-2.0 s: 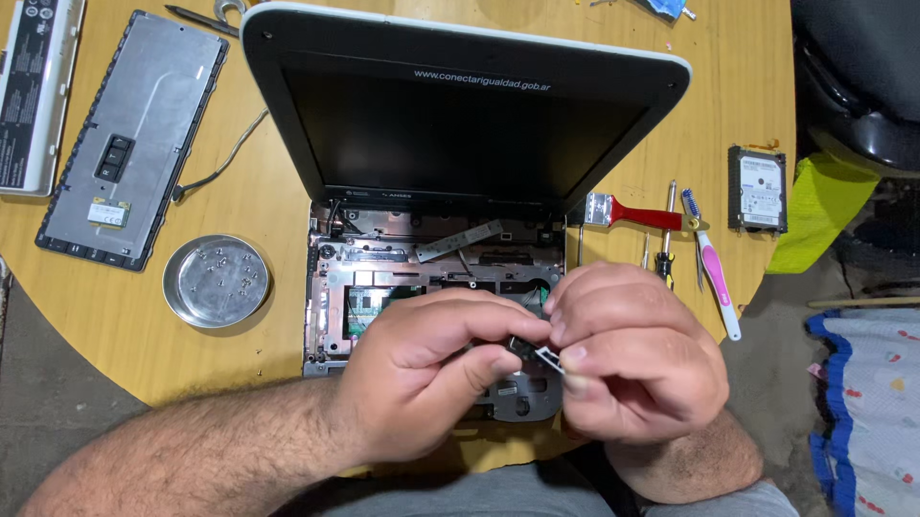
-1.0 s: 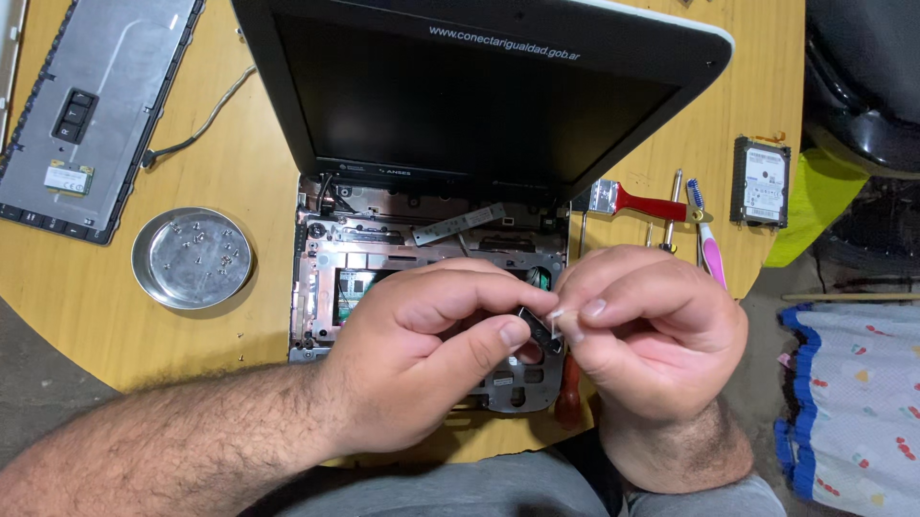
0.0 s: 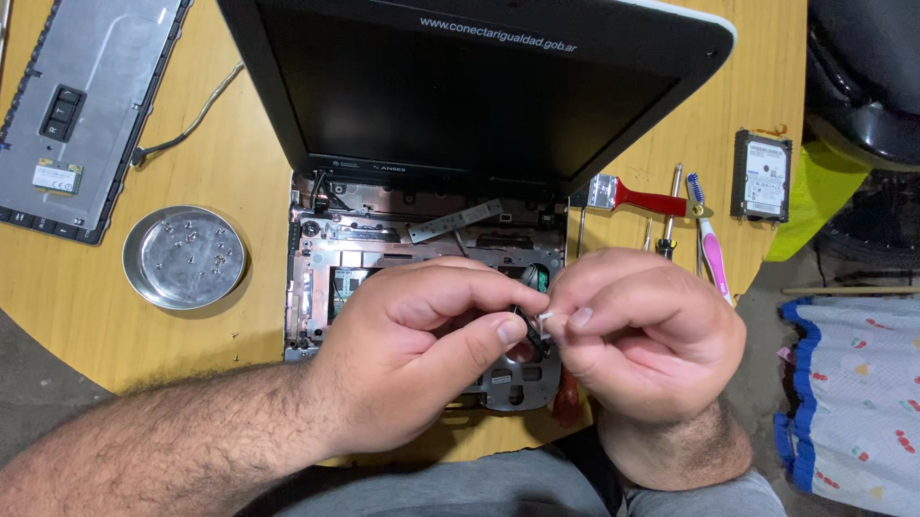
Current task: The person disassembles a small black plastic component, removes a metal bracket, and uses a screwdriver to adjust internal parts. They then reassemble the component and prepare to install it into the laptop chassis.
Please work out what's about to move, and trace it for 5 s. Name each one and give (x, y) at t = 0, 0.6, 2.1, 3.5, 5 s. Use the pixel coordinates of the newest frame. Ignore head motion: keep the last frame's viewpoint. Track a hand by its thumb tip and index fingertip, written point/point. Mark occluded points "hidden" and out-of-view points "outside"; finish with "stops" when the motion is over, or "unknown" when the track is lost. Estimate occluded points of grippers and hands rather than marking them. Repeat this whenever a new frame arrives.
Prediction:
small black plastic component: (529, 329) (530, 329) (526, 305) (532, 301) (523, 325)
small silver rectangular bracket: (545, 323) (546, 323) hidden (536, 293) (527, 317)
left hand: (517, 325)/(543, 307) (517, 323)/(544, 305) (506, 303)/(534, 288) (519, 303)/(532, 284) (519, 323)/(497, 318)
right hand: (554, 330)/(578, 327) (560, 336)/(581, 332) (564, 322)/(557, 296) (550, 304)/(558, 301) (544, 332)/(546, 320)

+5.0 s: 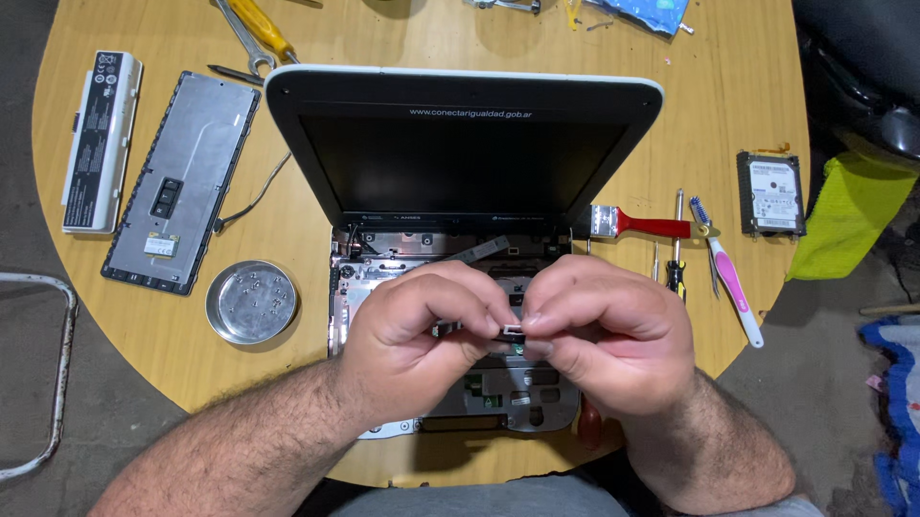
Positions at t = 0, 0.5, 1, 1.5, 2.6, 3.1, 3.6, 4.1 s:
small black plastic component: (510, 337) (513, 342) (515, 345) (514, 347) (515, 352) stops
small silver rectangular bracket: (513, 330) (518, 338) (525, 339) (526, 347) (518, 348) (517, 351) (515, 347) hidden
left hand: (506, 336)/(485, 331) (501, 337)/(494, 338) (499, 344)/(501, 344) (504, 344)/(497, 337) (501, 347)/(495, 340) (497, 345)/(495, 344) (496, 341)/(494, 344) (498, 349)/(503, 351)

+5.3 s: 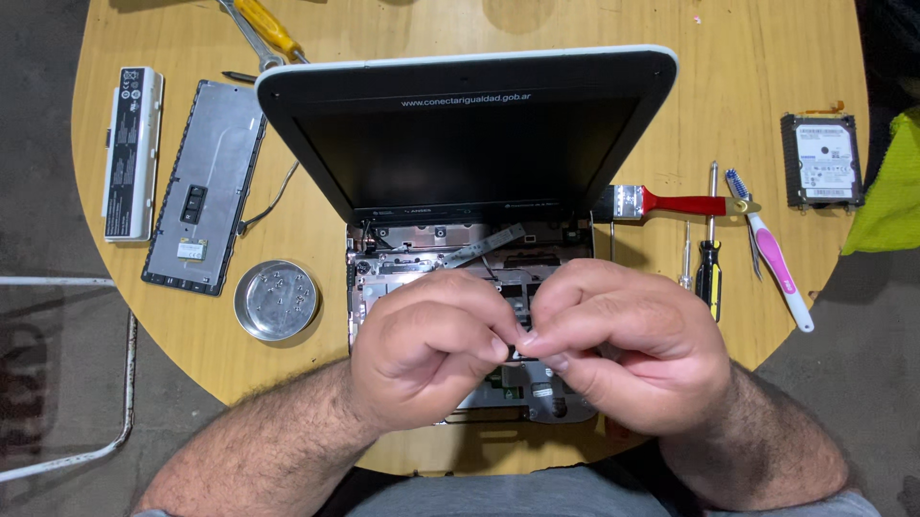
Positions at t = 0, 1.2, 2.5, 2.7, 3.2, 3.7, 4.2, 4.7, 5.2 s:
small black plastic component: (523, 355) (520, 356) (514, 329) (510, 322) (511, 302) (516, 291) stops
small silver rectangular bracket: hidden (522, 353) (518, 329) (514, 322) (517, 303) (520, 291) stops
left hand: (500, 346)/(499, 350) (494, 348)/(499, 358) (506, 347)/(505, 309) (501, 344)/(501, 305) (419, 348)/(410, 290) (291, 335)/(283, 283) (338, 382)/(331, 335) (433, 438)/(422, 406) (438, 412)/(421, 381)
right hand: (541, 353)/(525, 348) (532, 366)/(544, 340) (530, 349)/(543, 318) (524, 338)/(533, 310) (522, 320)/(535, 287) (523, 307)/(535, 278) (518, 312)/(531, 287) (516, 307)/(538, 285) (521, 307)/(544, 281)

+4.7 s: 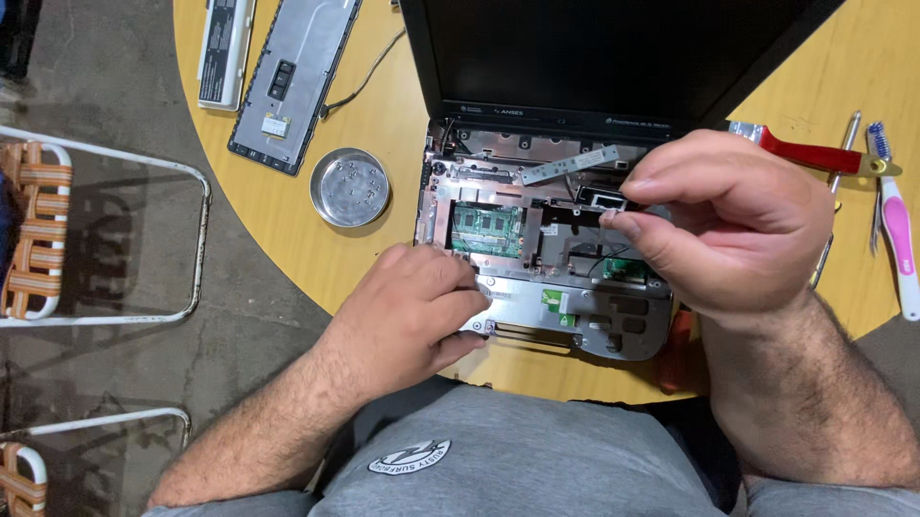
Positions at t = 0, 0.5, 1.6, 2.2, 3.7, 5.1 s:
small black plastic component: (602, 200) (610, 197) (654, 182) (550, 113) (583, 143) (601, 187)
small silver rectangular bracket: (608, 201) (615, 198) (658, 184) (551, 114) (584, 145) (600, 188)
long black and silver module with cable: (569, 165) (569, 165) hidden hidden (661, 137) (649, 190)
left hand: (481, 341)/(477, 307) (494, 314)/(481, 282) (648, 193)/(661, 152) (555, 131)/(547, 95) (584, 162)/(590, 130) (598, 203)/(600, 172)
right hand: (604, 213)/(636, 191) (610, 212)/(645, 186) (657, 201)/(684, 176) (591, 210)/(581, 159) (664, 164)/(680, 128) (637, 218)/(666, 171)

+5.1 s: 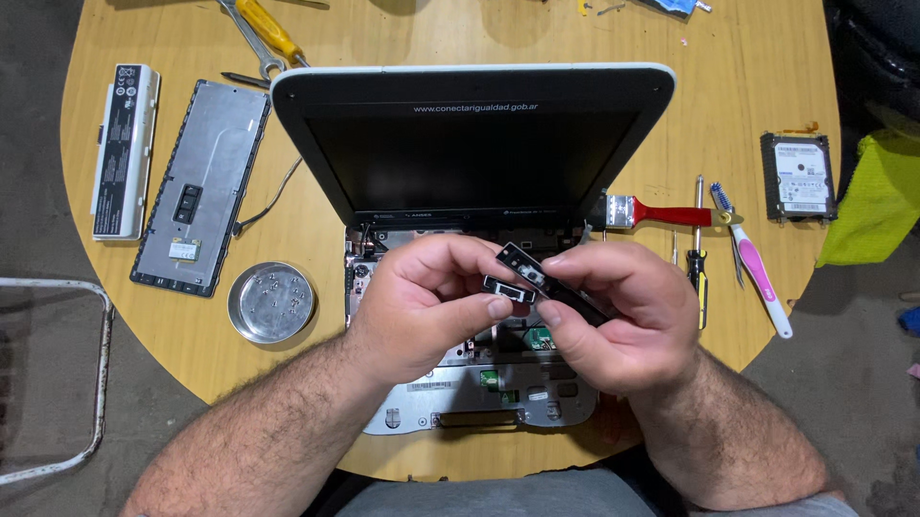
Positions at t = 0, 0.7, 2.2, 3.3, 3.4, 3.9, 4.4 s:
small black plastic component: (509, 290) (509, 305) hidden (498, 311) (498, 313) (513, 318) (515, 315)
small silver rectangular bracket: (509, 292) (512, 306) hidden (499, 314) (500, 316) hidden hidden
long black and silver module with cable: (551, 284) (568, 273) (539, 307) (552, 297) (558, 298) (644, 290) (641, 299)
left hand: (509, 305)/(506, 276) (515, 315)/(512, 291) (503, 344)/(523, 347) (502, 322)/(494, 296) (503, 326)/(492, 300) (517, 329)/(508, 311) (519, 326)/(511, 305)
right hand: (546, 310)/(560, 267) (533, 319)/(544, 287) (527, 349)/(527, 327) (537, 335)/(544, 315) (558, 333)/(555, 313) (594, 357)/(611, 317) (614, 380)/(613, 331)

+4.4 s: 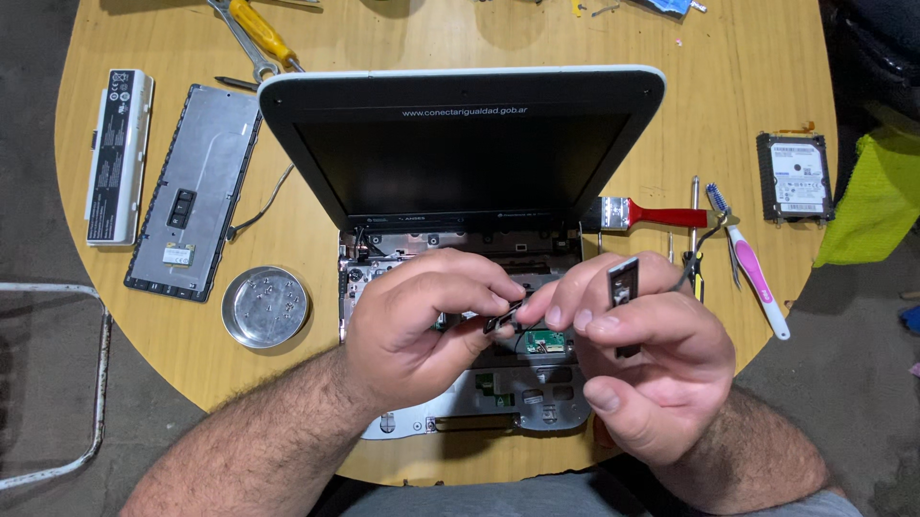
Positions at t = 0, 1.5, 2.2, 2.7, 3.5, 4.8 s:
small black plastic component: (503, 317) (505, 339) (514, 344) (520, 350) (522, 353) (528, 306)
small silver rectangular bracket: hidden (503, 342) (513, 345) (460, 339) hidden hidden
long black and silver module with cable: (625, 302) (585, 331) (575, 333) (579, 338) (582, 331) (571, 264)
left hand: (507, 329)/(499, 308) (503, 354)/(497, 321) (511, 356)/(519, 333) (514, 361)/(523, 338) (522, 355)/(530, 348) (517, 329)/(524, 287)
right hand: (599, 383)/(597, 334) (536, 367)/(579, 336) (532, 368)/(561, 335) (540, 373)/(568, 343) (543, 370)/(574, 338) (547, 303)/(558, 254)

